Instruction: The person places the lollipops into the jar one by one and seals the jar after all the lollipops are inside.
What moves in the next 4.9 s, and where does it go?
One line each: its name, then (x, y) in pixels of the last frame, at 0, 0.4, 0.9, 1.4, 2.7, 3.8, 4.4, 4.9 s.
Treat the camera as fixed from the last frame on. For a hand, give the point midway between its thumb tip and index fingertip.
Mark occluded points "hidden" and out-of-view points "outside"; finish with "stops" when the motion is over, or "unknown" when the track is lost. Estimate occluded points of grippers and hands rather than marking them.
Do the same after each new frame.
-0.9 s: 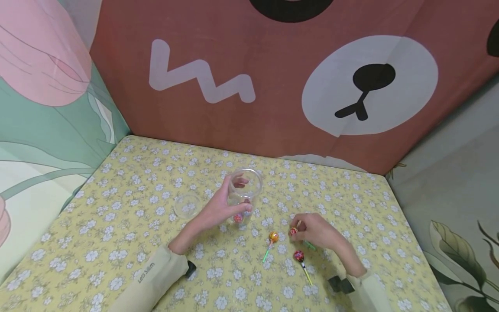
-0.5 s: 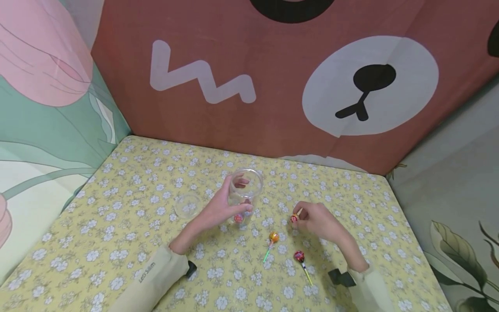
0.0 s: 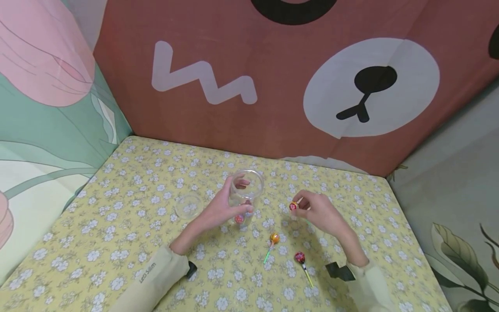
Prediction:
red lollipop with green stick: (295, 207) (295, 199) (294, 183) (294, 165) (268, 154) hidden hidden hidden
right hand: (294, 209) (295, 200) (294, 185) (296, 165) (269, 155) (268, 154) (272, 158) (275, 160)

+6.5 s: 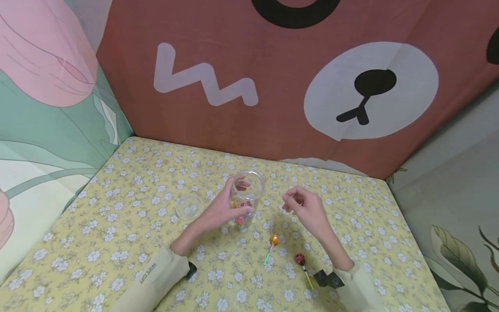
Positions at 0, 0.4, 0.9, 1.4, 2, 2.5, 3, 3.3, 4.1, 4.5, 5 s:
orange lollipop with green stick: (274, 243) (274, 243) (274, 243) (272, 242) (274, 239) (279, 224) (284, 208) (288, 197) (293, 172) (285, 162) (273, 158)
right hand: (285, 199) (283, 218) (277, 233) (273, 241) (275, 237) (279, 221) (285, 205) (290, 195) (295, 170) (288, 161) (276, 158)

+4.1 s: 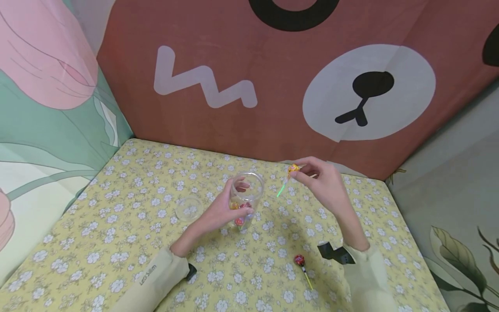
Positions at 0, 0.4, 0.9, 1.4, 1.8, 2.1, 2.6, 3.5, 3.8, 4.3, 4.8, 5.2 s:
orange lollipop with green stick: (292, 172) (284, 163) (272, 159) (265, 162) hidden hidden hidden hidden hidden hidden hidden hidden
right hand: (294, 171) (287, 162) (275, 159) (268, 162) (267, 165) (270, 166) (274, 167) (276, 169) (279, 171) (281, 178) (284, 185) (288, 194)

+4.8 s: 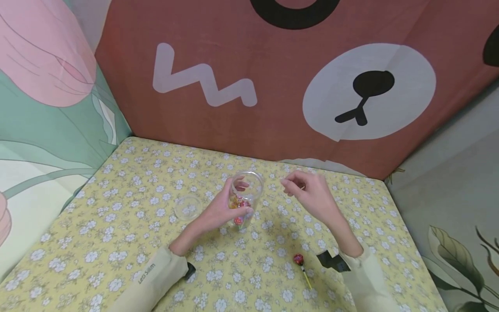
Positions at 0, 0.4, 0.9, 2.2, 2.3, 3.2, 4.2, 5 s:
dark red lollipop with yellow stick: (300, 263) (300, 263) (300, 263) (300, 263) (300, 263) (301, 264) (302, 209) (292, 175)
right hand: (284, 184) (288, 193) (288, 206) (293, 237) (293, 241) (294, 259) (301, 203) (292, 172)

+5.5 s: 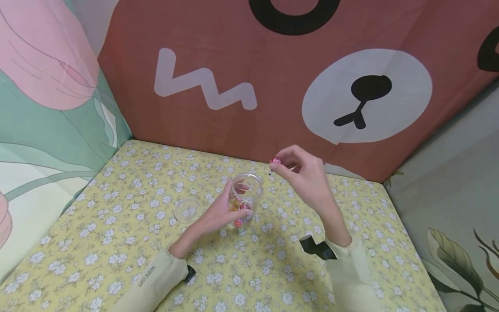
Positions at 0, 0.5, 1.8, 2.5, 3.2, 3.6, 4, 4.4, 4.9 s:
dark red lollipop with yellow stick: (274, 165) (261, 167) hidden hidden hidden hidden hidden hidden hidden
clear plastic jar lid: (187, 210) (187, 210) (187, 210) (187, 210) (187, 210) (187, 210) (187, 209) (187, 209) (193, 201)
left hand: (251, 194) (251, 194) (251, 194) (250, 194) (240, 199) (207, 209) (194, 209) (194, 208) (202, 193)
right hand: (276, 164) (262, 167) (263, 168) (268, 182) (264, 192) (253, 198) (246, 201) stops

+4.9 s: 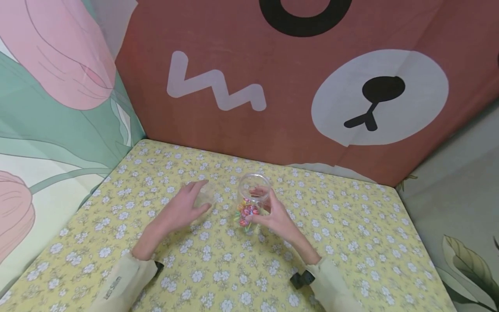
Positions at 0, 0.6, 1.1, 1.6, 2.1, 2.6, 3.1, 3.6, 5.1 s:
clear plastic jar lid: (202, 198) (220, 176) (243, 175) (254, 183) stops
left hand: (211, 192) (224, 174) (246, 174) (259, 181) (260, 184) (262, 185) (260, 184) (262, 186) (265, 185)

